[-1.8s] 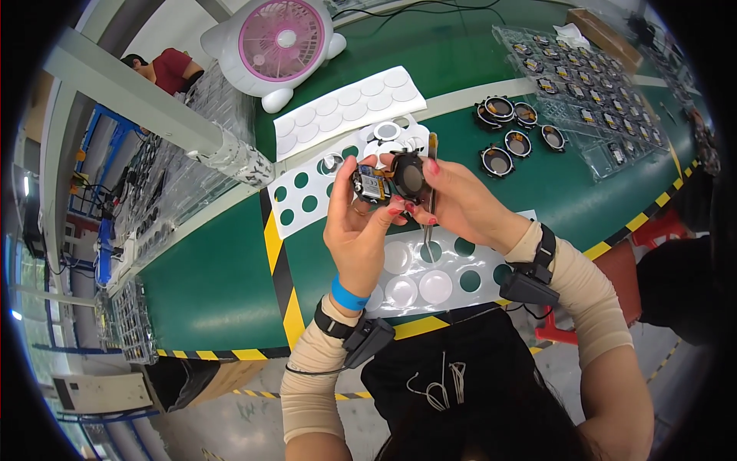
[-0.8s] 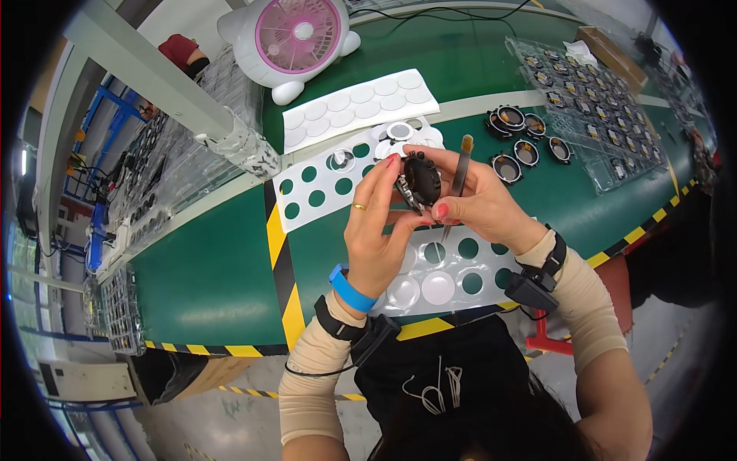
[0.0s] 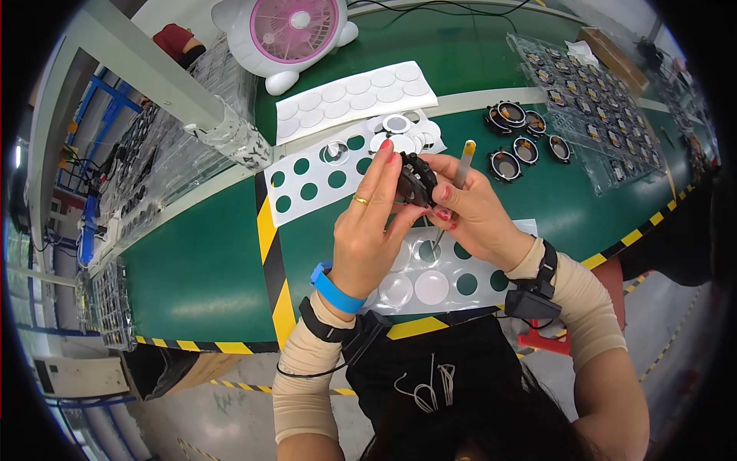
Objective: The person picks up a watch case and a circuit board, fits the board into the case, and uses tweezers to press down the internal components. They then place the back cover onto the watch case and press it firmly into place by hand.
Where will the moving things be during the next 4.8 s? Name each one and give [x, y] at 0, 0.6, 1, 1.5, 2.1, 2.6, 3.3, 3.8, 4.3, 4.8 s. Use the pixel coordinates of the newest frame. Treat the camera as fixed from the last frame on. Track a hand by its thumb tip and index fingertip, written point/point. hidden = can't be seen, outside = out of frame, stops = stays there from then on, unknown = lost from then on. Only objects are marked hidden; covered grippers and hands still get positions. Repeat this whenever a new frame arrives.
black watch body with circuit board: [411, 184] [412, 182] [412, 182] [410, 185] [414, 192] [415, 198] [413, 204] [428, 225] [430, 238] [429, 236]
round black watch case: [420, 179] [420, 176] [418, 179] [416, 181] [420, 189] [421, 195] [418, 201] [431, 224] [434, 237] [425, 233]
metal tweezers with yellow end: [459, 179] [463, 183] [464, 184] [464, 183] [474, 181] [477, 185] [474, 198] [490, 192] stops
left hand: [417, 207]/[397, 154] [416, 204]/[397, 155] [415, 205]/[398, 156] [416, 206]/[399, 158] [419, 216]/[404, 165] [422, 223]/[404, 170] [423, 227]/[401, 175] [433, 249]/[419, 184] [439, 273]/[431, 193] [430, 279]/[400, 187]
right hand: [439, 182]/[413, 159] [439, 178]/[415, 163] [431, 181]/[410, 165] [431, 181]/[407, 170] [435, 192]/[412, 177] [433, 202]/[415, 182] [431, 215]/[411, 186] [440, 211]/[427, 186] [445, 226]/[434, 198] [444, 224]/[432, 194]

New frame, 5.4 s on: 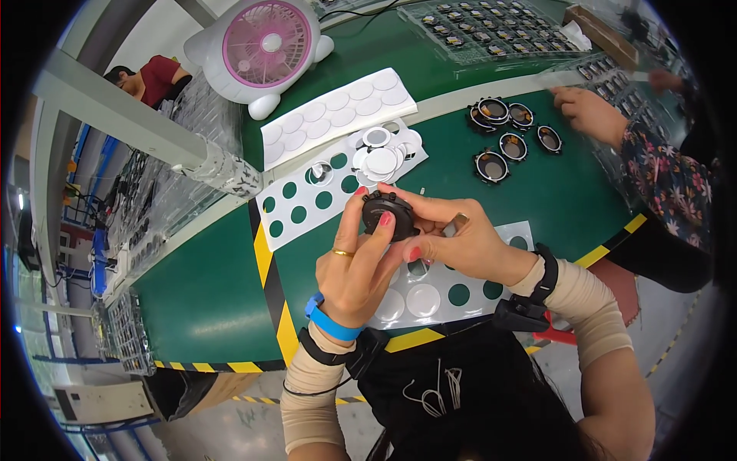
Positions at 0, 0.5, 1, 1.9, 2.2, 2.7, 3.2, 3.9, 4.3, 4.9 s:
black watch body with circuit board: [387, 216] [396, 205] [394, 215] [396, 220] [411, 213] [427, 218] [421, 212] hidden hidden [609, 116]
round black watch case: [387, 212] [396, 202] [394, 212] [396, 218] [411, 211] [428, 217] [422, 210] hidden hidden [609, 116]
metal tweezers with yellow end: [456, 225] [464, 188] [454, 194] hidden hidden hidden hidden [495, 57] hidden hidden
left hand: [397, 239]/[384, 219] [403, 226]/[393, 198] [400, 228]/[396, 208] [388, 222]/[395, 223] [387, 224]/[391, 226] [371, 217]/[381, 225] [358, 212]/[374, 218] [375, 204]/[375, 179] [388, 220]/[389, 196] [350, 228]/[352, 219]
right hand: [402, 250]/[382, 191] [418, 203]/[402, 190] [411, 208]/[398, 196] [408, 219]/[393, 195] [406, 219]/[387, 199] [394, 215]/[377, 195] [390, 215]/[381, 191] [499, 63]/[507, 56] [601, 99]/[601, 100] [429, 212]/[423, 194]

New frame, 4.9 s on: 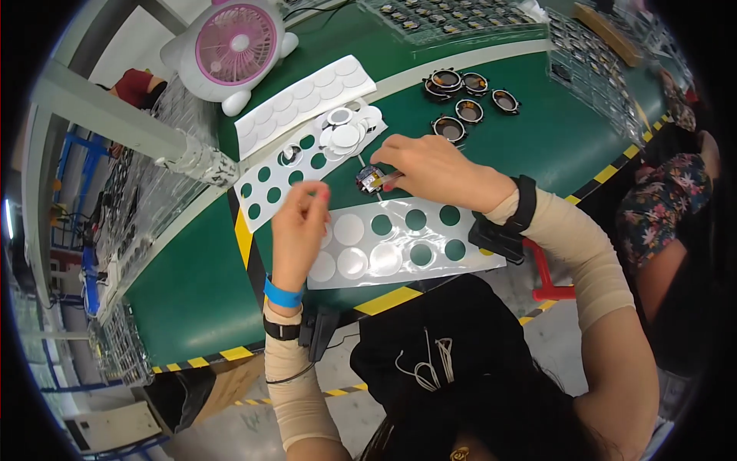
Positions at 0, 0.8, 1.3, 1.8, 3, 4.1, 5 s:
metal tweezers with yellow end: hidden [448, 125] [358, 179] [335, 178] [313, 109] [395, 119] [384, 177]
black watch body with circuit board: [371, 180] [371, 180] [371, 180] [371, 180] [371, 180] [369, 178] [324, 170]
round black watch case: [449, 129] [446, 130] [341, 169] [327, 166] [300, 160] [368, 131] [388, 194]
left hand: [321, 198]/[322, 191] [386, 182]/[386, 163] [327, 176]/[333, 147] [320, 179]/[326, 148] [281, 165]/[295, 140] [372, 184]/[356, 163] [326, 173]/[324, 150]
right hand: [393, 177]/[386, 161] [453, 136]/[449, 123] [357, 181]/[348, 175] [344, 187]/[348, 182] [316, 119]/[316, 118] [367, 120]/[360, 113] [397, 191]/[384, 180]

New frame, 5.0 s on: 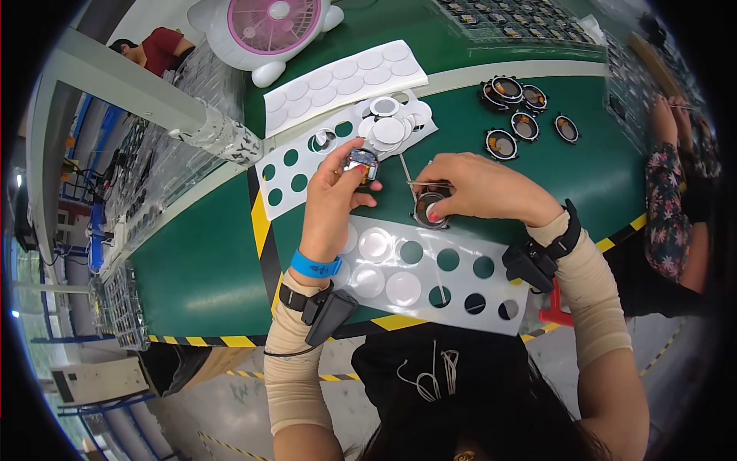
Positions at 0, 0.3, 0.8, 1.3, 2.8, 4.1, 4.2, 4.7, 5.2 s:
metal tweezers with yellow end: [426, 183] [424, 160] [423, 137] hidden [443, 160] [472, 141] [473, 147] [476, 150] [471, 144]
black watch body with circuit board: [362, 166] [366, 164] [385, 179] [402, 189] [397, 184] [382, 186] [389, 189] [397, 196] [407, 209]
left hand: [362, 169]/[362, 142] [363, 169]/[362, 145] [386, 183]/[391, 157] [402, 192]/[408, 169] [392, 185]/[392, 167] [378, 179]/[377, 172] [387, 184]/[383, 174] [397, 198]/[393, 182] [409, 212]/[410, 195]
right hand: [438, 202]/[425, 186] [441, 165]/[431, 156] [427, 149]/[422, 145] [413, 170]/[404, 164] [410, 173]/[392, 163] [490, 96]/[453, 137] [483, 102]/[452, 146] [475, 106]/[455, 158] [464, 90]/[460, 151]

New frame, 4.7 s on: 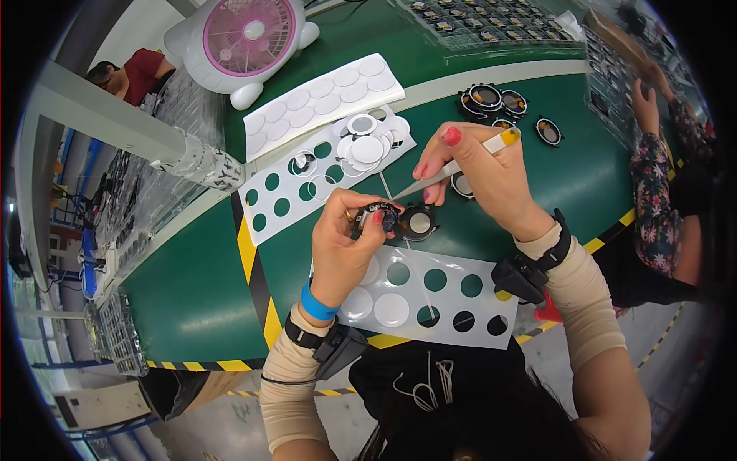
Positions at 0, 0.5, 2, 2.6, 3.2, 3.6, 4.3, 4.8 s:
metal tweezers with yellow end: [454, 168] [449, 161] [430, 162] [471, 142] [453, 122] hidden hidden [402, 199]
black watch body with circuit board: [378, 218] [387, 231] [349, 191] [371, 194] [353, 190] [360, 192] [340, 196] [347, 188]
round black watch case: [417, 222] [417, 222] [397, 192] [428, 150] [446, 164] [396, 181] [391, 205] [394, 200]
left hand: [379, 218]/[374, 203] [392, 232]/[392, 214] [337, 188]/[344, 173] [365, 193]/[368, 176] [350, 188]/[352, 171] [371, 196]/[361, 175] [366, 197]/[347, 175] [339, 189]/[346, 165]
right hand: [450, 123]/[433, 176] [439, 106]/[438, 168] [400, 182]/[399, 168] [424, 136]/[426, 124] [440, 156]/[435, 148] [393, 177]/[388, 158] [389, 209]/[387, 189] [404, 188]/[384, 176]

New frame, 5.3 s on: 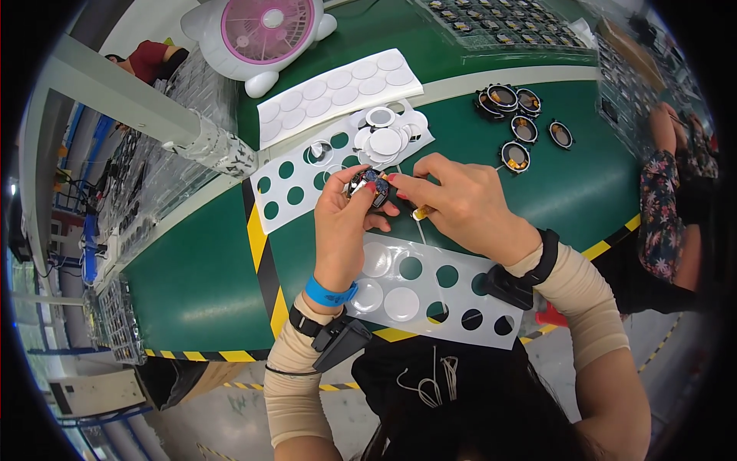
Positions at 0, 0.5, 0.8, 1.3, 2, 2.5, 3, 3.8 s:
metal tweezers with yellow end: [426, 211] [424, 218] [424, 217] [420, 224] [413, 194] [398, 208] [430, 210] [423, 223]
black watch body with circuit board: [370, 188] [371, 188] [373, 189] [369, 193] [351, 185] [342, 200] [374, 189] [377, 192]
left hand: [370, 186]/[370, 166] [370, 184]/[377, 166] [371, 185]/[379, 166] [373, 187]/[375, 177] [365, 189]/[369, 179] [352, 187]/[357, 177] [368, 189]/[376, 167] [378, 189]/[384, 170]
right hand: [424, 194]/[400, 179] [421, 199]/[397, 185] [421, 199]/[399, 186] [413, 214]/[403, 198] [389, 206]/[390, 194] [383, 213]/[384, 202] [426, 194]/[403, 179] [419, 206]/[405, 192]

